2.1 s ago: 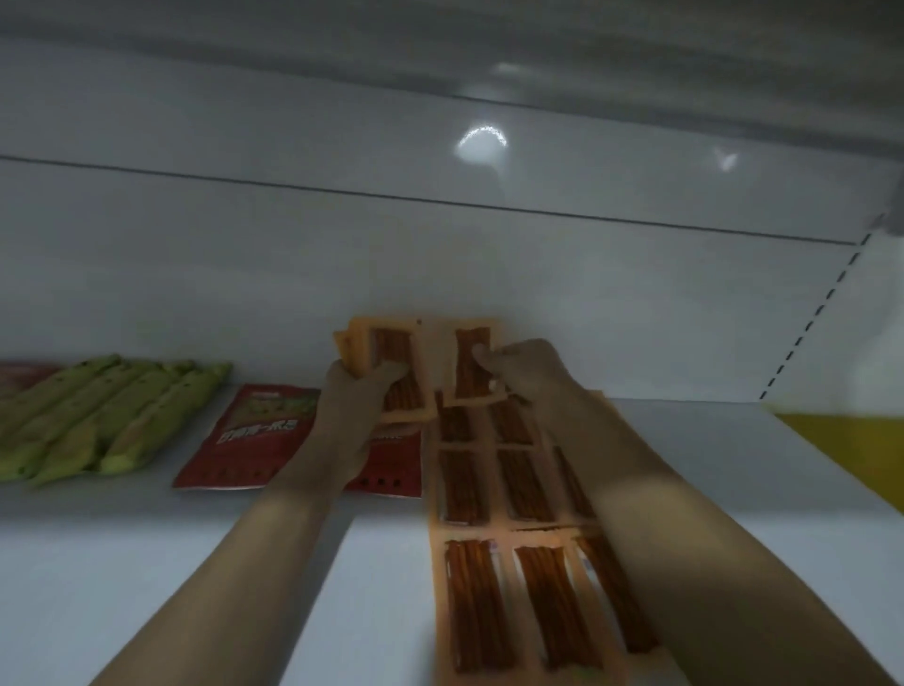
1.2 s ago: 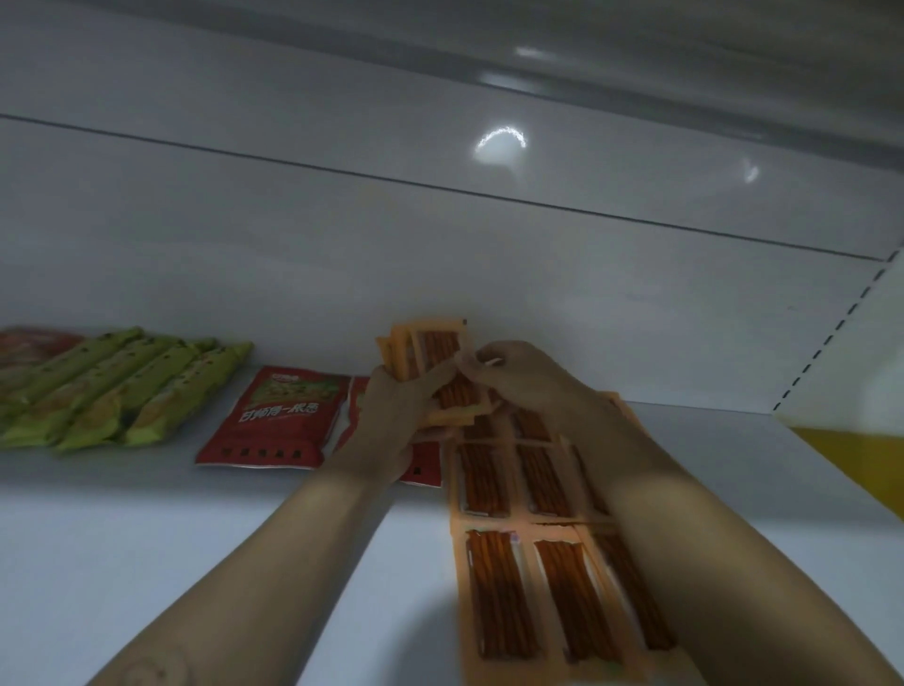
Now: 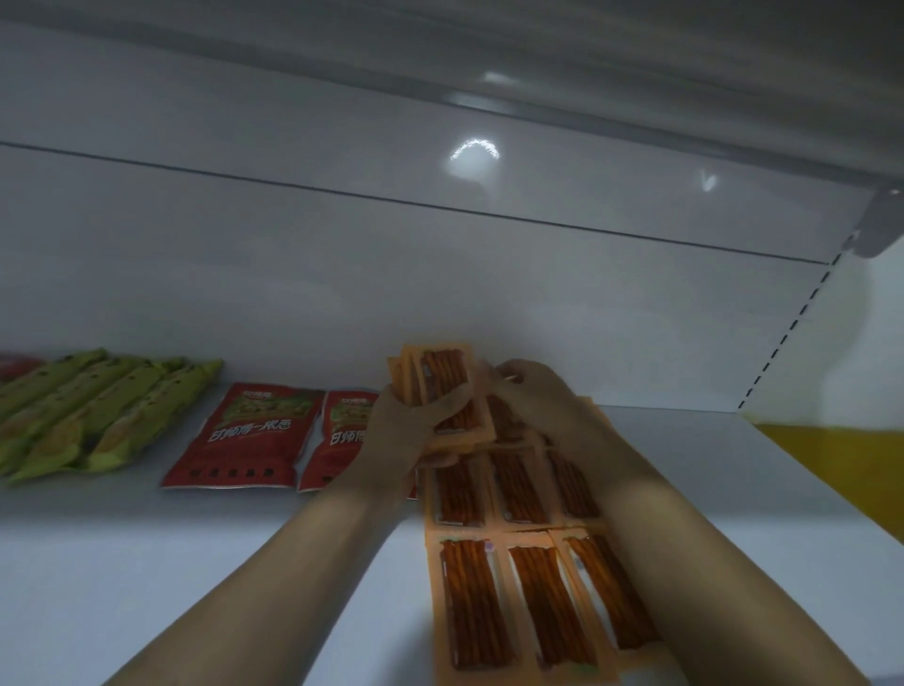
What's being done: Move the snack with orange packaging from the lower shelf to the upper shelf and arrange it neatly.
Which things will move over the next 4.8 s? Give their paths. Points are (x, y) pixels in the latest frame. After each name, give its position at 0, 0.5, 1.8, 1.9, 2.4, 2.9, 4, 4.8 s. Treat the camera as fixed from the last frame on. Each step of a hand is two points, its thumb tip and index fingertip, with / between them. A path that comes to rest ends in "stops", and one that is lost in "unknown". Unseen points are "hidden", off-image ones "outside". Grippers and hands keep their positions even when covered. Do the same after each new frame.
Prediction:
orange snack packet: (451, 392) (564, 399) hidden hidden hidden (550, 417) stops
orange snack packet: hidden (461, 371) (587, 415) stops
orange snack packet: hidden hidden (576, 387) (585, 391) (650, 403) (670, 466) hidden (645, 485)
orange snack packet: hidden hidden hidden hidden hidden (564, 419) (587, 483) hidden
orange snack packet: hidden hidden hidden hidden hidden hidden (498, 457) (520, 481)
left hand: (472, 384)/(465, 380) (475, 377)/(483, 368) (577, 383)/(575, 384) (586, 385)/(582, 387) (633, 395)/(641, 397) (587, 415)/(578, 407) (502, 449)/(509, 443) (434, 456)/(449, 444)
right hand: (475, 361)/(482, 383) (557, 396)/(570, 402) (577, 413)/(603, 408) (585, 386)/(606, 384) (619, 385)/(622, 383) (657, 445)/(647, 412) (594, 457)/(601, 441) (509, 459)/(519, 428)

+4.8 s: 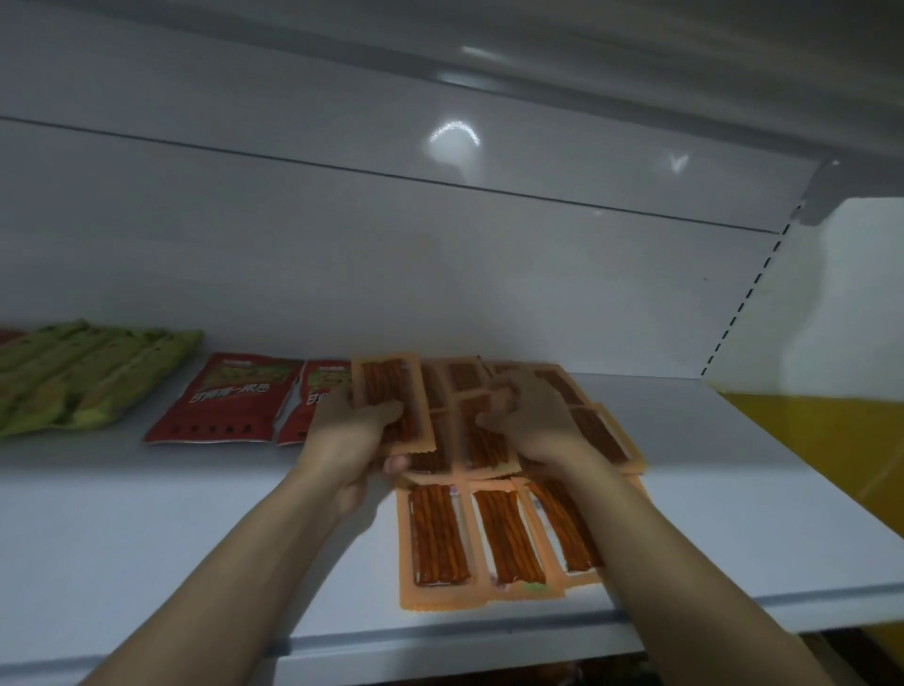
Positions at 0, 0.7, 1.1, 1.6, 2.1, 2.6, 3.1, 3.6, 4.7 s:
orange snack packet: (391, 402) (418, 385) (425, 427) (425, 433) stops
orange snack packet: hidden (367, 391) (359, 413) (395, 418) (476, 480) (509, 532) (524, 540) stops
left hand: (400, 407)/(413, 396) (378, 389)/(380, 386) (350, 403)/(356, 420) (394, 404)/(398, 430) (416, 448)/(402, 458) (473, 542)/(459, 505) (477, 523)/(454, 499) (460, 478)/(448, 447) outside
right hand: (474, 414)/(485, 387) (418, 367)/(431, 339) (415, 410)/(425, 384) (395, 381)/(403, 373) (470, 448)/(471, 418) (497, 499)/(499, 462) (502, 492)/(496, 468) (514, 470)/(510, 441) outside

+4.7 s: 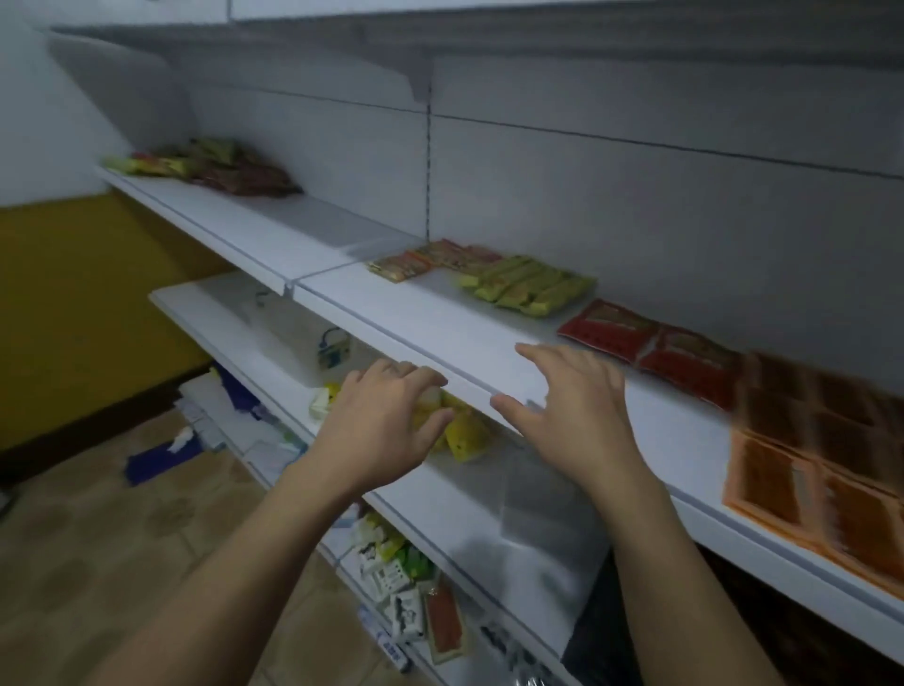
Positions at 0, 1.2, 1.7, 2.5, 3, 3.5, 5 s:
bunch of yellow-orange snack packets: hidden hidden hidden (241, 165) (241, 165) (263, 171) (220, 157)
left hand: (456, 407)/(447, 377) (62, 272)/(61, 261) (120, 213)/(119, 204) (194, 172)/(201, 171) (231, 166)/(239, 155) (257, 172)/(264, 160) (215, 157)/(226, 154)
right hand: (492, 391)/(513, 339) (87, 260)/(110, 232) (137, 217)/(153, 197) (200, 173)/(218, 164) (241, 180)/(257, 166) (245, 178)/(263, 165) (222, 160)/(228, 157)

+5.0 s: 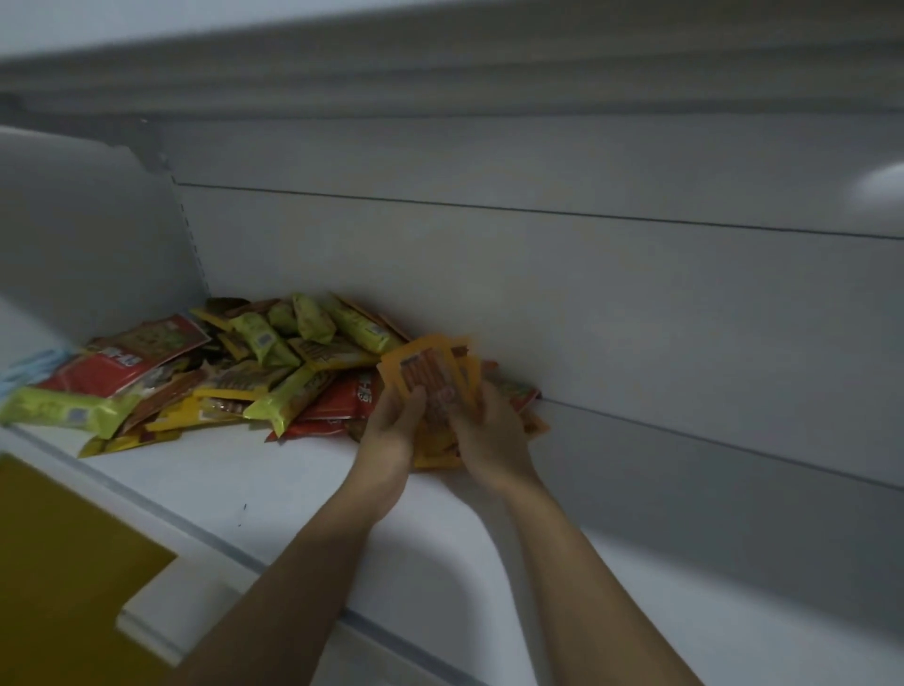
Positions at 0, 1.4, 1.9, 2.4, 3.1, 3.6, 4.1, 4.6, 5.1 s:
bunch of yellow-orange snack packets: (431, 385) (313, 366) (301, 339) (298, 340) (323, 345) (431, 370) (620, 482) hidden hidden
orange snack packet: hidden hidden hidden hidden (441, 315) (543, 380) (833, 561) hidden hidden
orange snack packet: hidden hidden hidden hidden (465, 307) (580, 398) outside hidden hidden
left hand: (423, 389)/(430, 368) (329, 356)/(329, 344) (312, 327)/(316, 318) (310, 330)/(313, 328) (340, 334)/(337, 323) (445, 365)/(440, 365) (642, 489)/(631, 469) unknown
right hand: (445, 393)/(445, 378) (419, 392)/(450, 364) (415, 313)/(415, 286) (403, 357)/(404, 318) (466, 335)/(463, 336) (553, 417)/(543, 405) (856, 619)/(849, 588) unknown

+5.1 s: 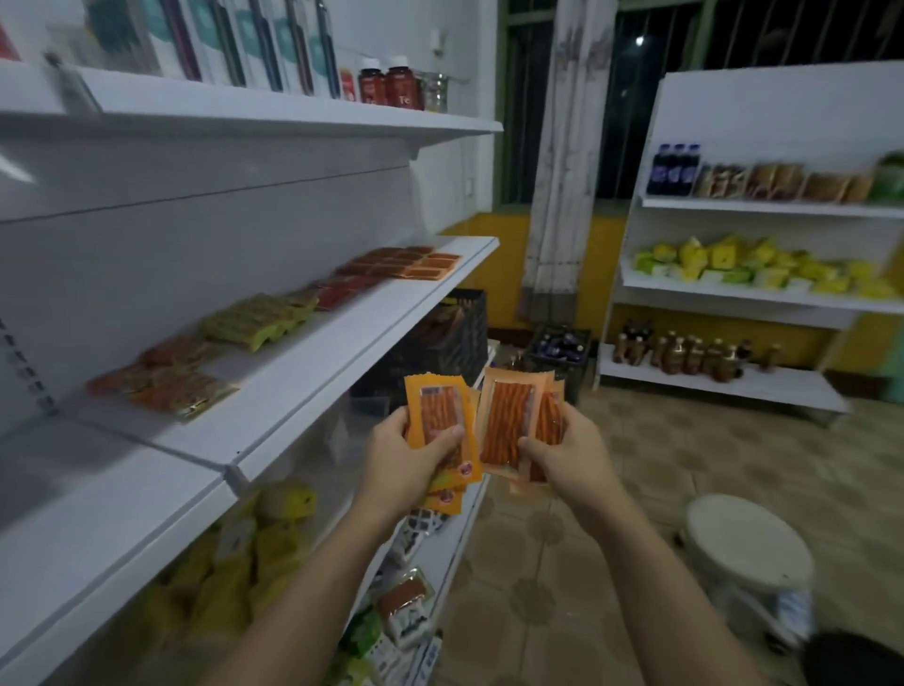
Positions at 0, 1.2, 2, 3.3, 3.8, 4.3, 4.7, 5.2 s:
bunch of yellow-orange snack packets: (442, 430) (506, 293) (518, 238) (404, 214) (411, 215) (431, 232) (428, 232) (421, 246)
orange snack packet: (510, 421) (542, 296) (541, 241) (410, 209) (408, 217) (411, 216) (414, 221) (436, 261)
orange snack packet: (548, 429) (564, 289) (559, 237) (418, 199) (416, 208) (414, 217) (414, 220) (405, 236)
left hand: (459, 428)/(446, 418) (515, 290)/(506, 287) (524, 236)/(518, 232) (408, 208)/(400, 214) (412, 207)/(409, 216) (420, 210)/(413, 214) (422, 215)/(415, 215) (418, 226)/(400, 231)
right hand: (520, 439)/(517, 411) (551, 293)/(551, 278) (550, 237)/(550, 227) (421, 213)/(416, 202) (409, 205)/(401, 217) (411, 213)/(408, 217) (418, 214)/(420, 221) (435, 253)/(435, 248)

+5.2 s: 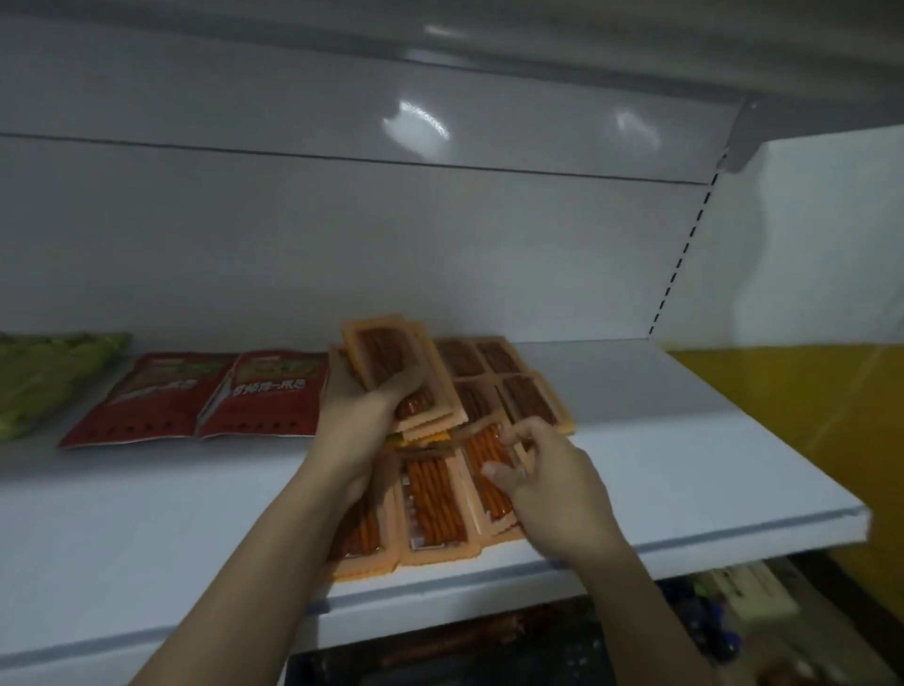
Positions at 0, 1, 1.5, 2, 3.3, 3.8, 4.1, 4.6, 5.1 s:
bunch of yellow-orange snack packets: (420, 421) (420, 421) (432, 406) (425, 428) (364, 346) (350, 368) (312, 359) (287, 354) (296, 368)
orange snack packet: (391, 371) (456, 361) (594, 417) (547, 471) (546, 476) (546, 476) hidden hidden hidden
orange snack packet: hidden hidden (464, 373) (460, 396) (481, 316) (446, 346) (412, 325) (370, 355) (376, 363)
orange snack packet: hidden hidden (425, 339) (422, 359) (362, 313) (366, 331) (317, 323) (299, 317) (311, 332)
left hand: (431, 369)/(413, 347) (474, 345)/(471, 343) (467, 379)/(475, 358) (469, 395)/(471, 384) (379, 332)/(380, 318) (384, 346)/(383, 332) (338, 336)/(338, 330) (322, 326)/(322, 324) (332, 342)/(327, 340)
right hand: (482, 457)/(499, 442) (458, 356)/(459, 350) (586, 399)/(608, 394) (543, 453)/(548, 453) (483, 307)/(492, 305) (443, 347)/(456, 341) (410, 322)/(425, 321) (367, 348)/(380, 345) (358, 356)/(368, 359)

